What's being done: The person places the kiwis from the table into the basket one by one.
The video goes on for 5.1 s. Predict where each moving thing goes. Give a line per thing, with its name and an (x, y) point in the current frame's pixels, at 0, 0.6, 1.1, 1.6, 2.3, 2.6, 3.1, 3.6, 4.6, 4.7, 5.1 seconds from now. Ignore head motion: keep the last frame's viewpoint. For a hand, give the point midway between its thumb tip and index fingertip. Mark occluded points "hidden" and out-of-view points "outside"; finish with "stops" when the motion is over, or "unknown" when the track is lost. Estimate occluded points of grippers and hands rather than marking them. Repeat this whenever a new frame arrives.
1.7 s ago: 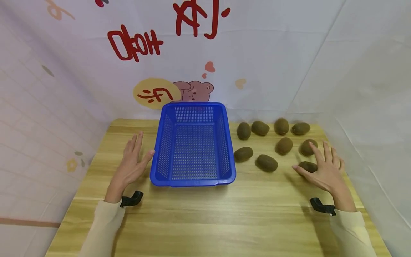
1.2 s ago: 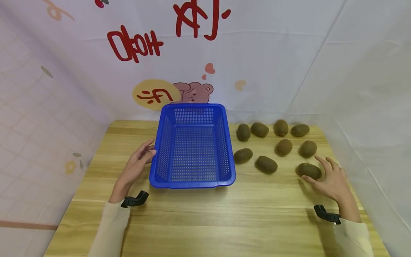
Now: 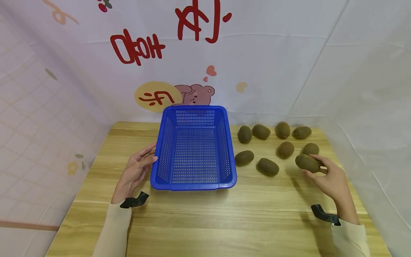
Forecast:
brown kiwi: (308, 163) (294, 152) (275, 146) (258, 141) (235, 137) (225, 138) (210, 148) (215, 159) stops
right hand: (309, 164) (293, 153) (276, 146) (258, 142) (234, 138) (223, 139) (214, 141) (226, 138) (256, 146) (257, 148) (261, 157)

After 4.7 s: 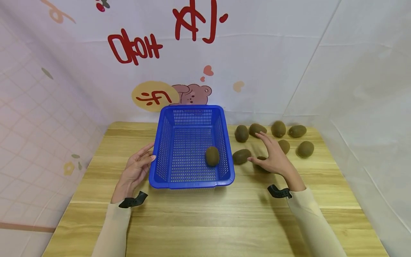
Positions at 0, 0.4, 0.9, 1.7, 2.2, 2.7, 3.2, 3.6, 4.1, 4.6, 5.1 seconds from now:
brown kiwi: (262, 163) (262, 163) (263, 164) (262, 156) (258, 148) (251, 141) (243, 132) (234, 129) (223, 126) (213, 124) (206, 134)
right hand: (254, 146) (258, 155) (261, 162) (259, 155) (254, 147) (247, 140) (237, 131) (229, 128) (217, 125) (208, 124) (209, 122)

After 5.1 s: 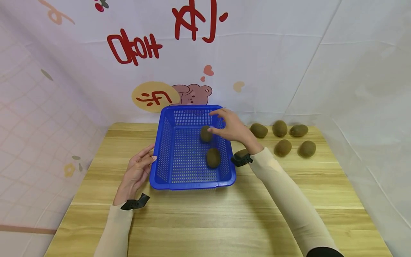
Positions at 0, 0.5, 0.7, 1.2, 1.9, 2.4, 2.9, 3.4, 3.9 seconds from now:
brown kiwi: (241, 154) (241, 154) (241, 154) (241, 154) (241, 154) (242, 156) (243, 150) (245, 143) (242, 135)
right hand: (209, 122) (218, 123) (224, 125) (236, 133) (239, 153) (239, 158) (240, 151) (241, 143) (238, 135)

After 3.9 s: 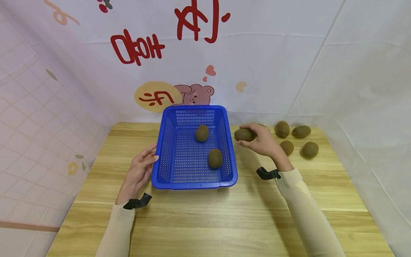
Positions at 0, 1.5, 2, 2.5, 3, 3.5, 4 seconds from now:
brown kiwi: (244, 135) (216, 129) (207, 137) (211, 136) stops
right hand: (240, 135) (211, 130) (213, 128) (223, 123) (233, 123) (238, 122) (242, 129)

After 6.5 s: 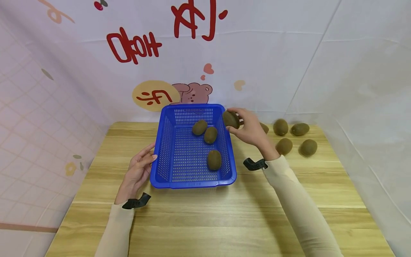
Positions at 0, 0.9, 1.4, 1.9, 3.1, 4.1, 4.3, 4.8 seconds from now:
brown kiwi: (231, 120) (209, 128) (203, 147) stops
right hand: (228, 118) (205, 128) (203, 130) (211, 126) (245, 122) (258, 126) (259, 127) (260, 124)

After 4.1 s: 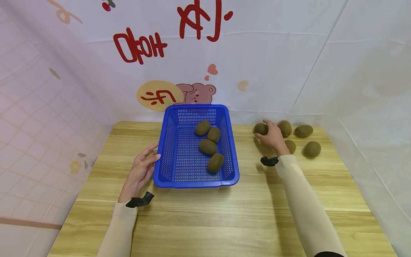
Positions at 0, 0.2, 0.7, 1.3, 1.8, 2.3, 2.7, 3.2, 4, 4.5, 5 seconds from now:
brown kiwi: (261, 129) (261, 129) (262, 126) (259, 120) (251, 118) (242, 119) (230, 123) (213, 133) (199, 167) stops
right hand: (261, 127) (262, 128) (263, 124) (259, 118) (249, 117) (240, 119) (227, 122) (210, 134) (210, 136) (229, 129) (249, 126)

